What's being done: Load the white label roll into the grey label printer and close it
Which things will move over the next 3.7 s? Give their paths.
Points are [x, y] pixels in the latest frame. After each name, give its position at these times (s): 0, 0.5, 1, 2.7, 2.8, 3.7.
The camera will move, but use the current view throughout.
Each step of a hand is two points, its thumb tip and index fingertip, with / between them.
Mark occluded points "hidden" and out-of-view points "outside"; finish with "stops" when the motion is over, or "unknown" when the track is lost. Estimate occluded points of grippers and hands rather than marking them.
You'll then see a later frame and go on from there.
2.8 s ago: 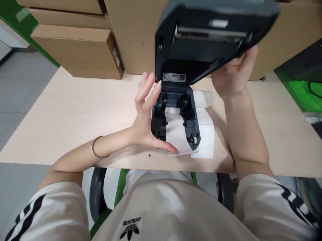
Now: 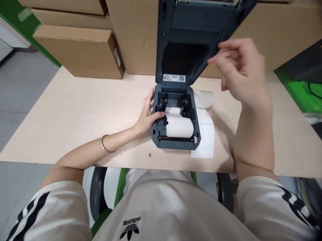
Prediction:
large white label roll: [203, 99] [203, 99] [203, 99] [237, 113] [230, 112] [170, 105]
small white label roll: [173, 111] [175, 108] [179, 101] [211, 103] stops
right hand: [216, 56]/[212, 45] [177, 110]/[175, 110] [191, 105]/[187, 98] [235, 126]/[230, 93] unknown

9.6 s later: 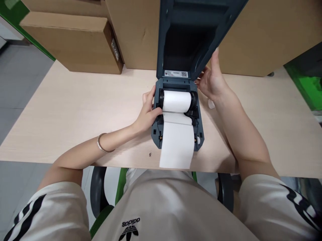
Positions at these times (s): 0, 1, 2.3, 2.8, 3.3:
large white label roll: [177, 101] [176, 97] [206, 89] stops
small white label roll: [212, 103] [212, 103] [212, 103] [224, 102] hidden
right hand: [213, 51]/[182, 63] [174, 109]/[167, 90] [213, 86]/[213, 78] [232, 99]/[229, 101] unknown

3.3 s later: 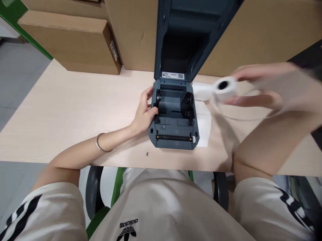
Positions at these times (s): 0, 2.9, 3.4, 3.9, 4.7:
left hand: [157, 112]/[153, 87] [163, 111]/[156, 85] stops

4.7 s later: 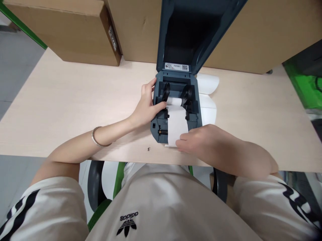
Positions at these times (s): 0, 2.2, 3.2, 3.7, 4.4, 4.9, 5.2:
grey label printer: [176, 104] [181, 105] [179, 97] [177, 103] stops
small white label roll: [174, 102] hidden [174, 102] [174, 102] [196, 93] [219, 83] [229, 88]
right hand: [195, 144]/[192, 153] [185, 145]/[168, 100] unknown

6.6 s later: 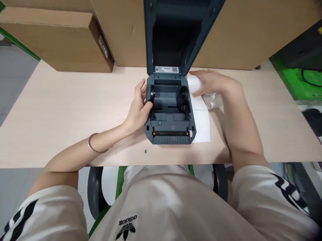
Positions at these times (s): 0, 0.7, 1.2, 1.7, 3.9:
large white label roll: [195, 84] [210, 90] [165, 91] [164, 96] hidden
left hand: [152, 103]/[145, 78] [154, 102]/[147, 78] [155, 103]/[148, 79] [154, 103]/[148, 79] [146, 73]/[140, 71]
right hand: [192, 94]/[186, 77] [207, 110]/[203, 81] [172, 106]/[163, 81] [169, 106]/[162, 90] [182, 112]/[167, 68]

